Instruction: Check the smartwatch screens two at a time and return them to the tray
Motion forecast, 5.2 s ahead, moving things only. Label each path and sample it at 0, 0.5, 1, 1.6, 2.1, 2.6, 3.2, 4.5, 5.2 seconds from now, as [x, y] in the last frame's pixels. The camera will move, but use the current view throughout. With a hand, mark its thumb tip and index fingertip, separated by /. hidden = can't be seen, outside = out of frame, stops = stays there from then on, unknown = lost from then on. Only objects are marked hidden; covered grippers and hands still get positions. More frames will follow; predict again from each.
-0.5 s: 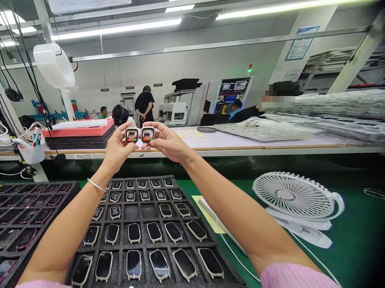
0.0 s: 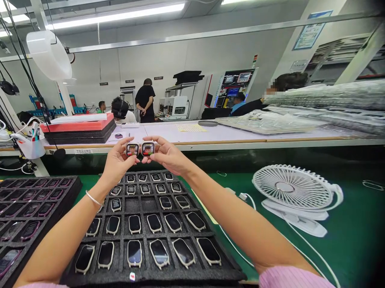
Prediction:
silver-cased smartwatch: [132, 150] [132, 174] [134, 175] [135, 178] [132, 180] stops
silver-cased smartwatch: [148, 149] [144, 174] [146, 176] [146, 178] [145, 181] [143, 181] [143, 181] [144, 180] [146, 183]
left hand: [139, 157]/[134, 138] [137, 179]/[134, 166] [138, 181]/[136, 171] [136, 183]/[136, 173] [131, 181]/[132, 175] [130, 181]/[132, 175] [134, 189]/[133, 175] [130, 181]/[133, 175] [135, 182]/[135, 177]
right hand: [149, 157]/[143, 140] [146, 179]/[141, 168] [147, 181]/[142, 172] [146, 184]/[142, 174] [146, 178]/[143, 175] [146, 177]/[142, 176] [147, 190]/[141, 176] [148, 189]/[142, 176] [143, 184]/[143, 180]

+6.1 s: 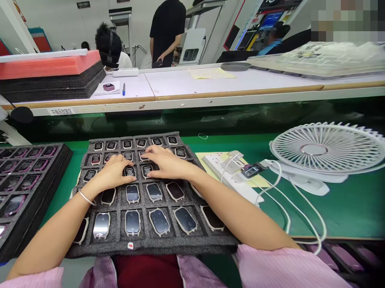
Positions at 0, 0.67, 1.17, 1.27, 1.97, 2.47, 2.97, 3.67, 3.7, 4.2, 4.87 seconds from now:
silver-cased smartwatch: [168, 171] [171, 169] [120, 142] [114, 141] [120, 151] stops
silver-cased smartwatch: hidden [185, 166] [150, 144] [138, 142] [136, 152] [136, 156] stops
left hand: [134, 178]/[133, 166] [170, 173]/[168, 167] [131, 139]/[127, 141] [128, 142]/[123, 143] [130, 155]/[127, 144] stops
right hand: [149, 174]/[142, 160] [183, 169]/[186, 166] [147, 141]/[145, 141] [138, 141]/[135, 139] [140, 154]/[130, 146] [141, 157]/[130, 149] [143, 158]/[131, 148] stops

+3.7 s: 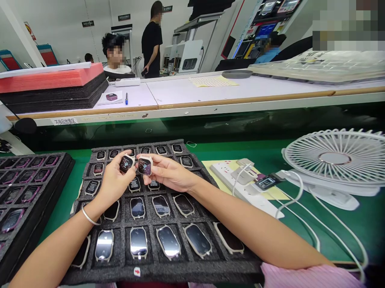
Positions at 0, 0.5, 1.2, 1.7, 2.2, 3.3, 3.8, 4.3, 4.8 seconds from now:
left hand: [135, 167]/[132, 152] [136, 166]/[133, 153] [136, 166]/[132, 152] [136, 167]/[133, 152] [138, 167]/[134, 154] [130, 156]/[132, 154] [135, 166]/[133, 154] stops
right hand: [150, 169]/[137, 158] [150, 169]/[137, 159] [150, 169]/[136, 159] [150, 170]/[136, 160] [150, 169]/[137, 159] [150, 154]/[144, 157] [147, 167]/[144, 156] [146, 167]/[144, 157] [149, 170]/[144, 156]

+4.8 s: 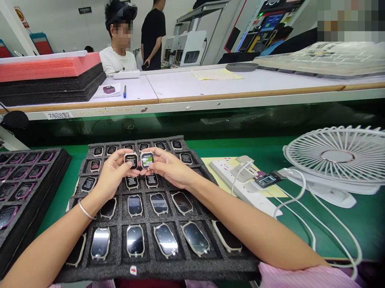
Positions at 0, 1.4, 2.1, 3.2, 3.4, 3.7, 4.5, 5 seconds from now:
silver-cased smartwatch: [131, 161] [133, 164] [132, 163] [105, 180] [122, 162] [127, 157] [132, 160] [130, 160]
silver-cased smartwatch: [147, 160] [150, 157] [149, 159] [158, 206] [162, 226] [145, 155] [149, 159] [150, 158]
left hand: [134, 163]/[131, 152] [133, 164]/[133, 155] [136, 163]/[132, 155] [117, 212]/[115, 151] [133, 172]/[126, 144] [139, 164]/[130, 148] [132, 160]/[131, 150] [130, 158]/[130, 150]

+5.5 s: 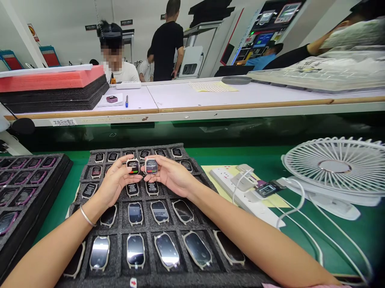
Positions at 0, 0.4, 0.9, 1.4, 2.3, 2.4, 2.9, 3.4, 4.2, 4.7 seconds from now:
silver-cased smartwatch: [132, 166] [130, 164] [131, 164] [132, 164] [135, 168] [135, 168] [132, 161] [124, 95] [111, 61] [131, 151]
silver-cased smartwatch: [151, 166] [151, 163] [151, 164] [151, 164] [153, 165] [153, 165] [151, 159] [152, 93] [163, 55] [151, 152]
left hand: [133, 166]/[133, 156] [134, 171]/[131, 153] [136, 172]/[132, 154] [139, 172]/[132, 154] [136, 171]/[136, 157] [136, 171]/[135, 157] [131, 162]/[133, 149] [131, 108]/[124, 75] [136, 77]/[113, 34] [140, 164]/[134, 137]
right hand: [153, 158]/[146, 158] [153, 160]/[147, 154] [153, 169]/[148, 155] [151, 173]/[146, 155] [149, 170]/[148, 158] [150, 171]/[148, 158] [153, 152]/[146, 151] [157, 78]/[148, 74] [164, 75]/[151, 32] [155, 165]/[145, 139]

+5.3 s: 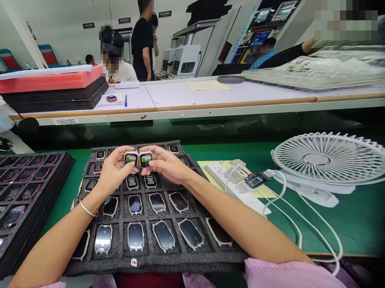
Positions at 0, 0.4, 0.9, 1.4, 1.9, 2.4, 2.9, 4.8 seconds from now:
silver-cased smartwatch: [131, 158] [130, 159] [130, 160] [132, 160] [132, 159] [130, 160] [131, 162] [170, 179]
silver-cased smartwatch: [146, 159] [146, 160] [146, 160] [147, 160] [148, 159] [149, 158] [152, 157] [189, 176]
left hand: [137, 163]/[133, 150] [136, 163]/[132, 151] [137, 163]/[132, 152] [136, 161]/[133, 153] [135, 164]/[133, 151] [131, 161]/[130, 151] [132, 160]/[132, 153] [155, 214]/[147, 219]

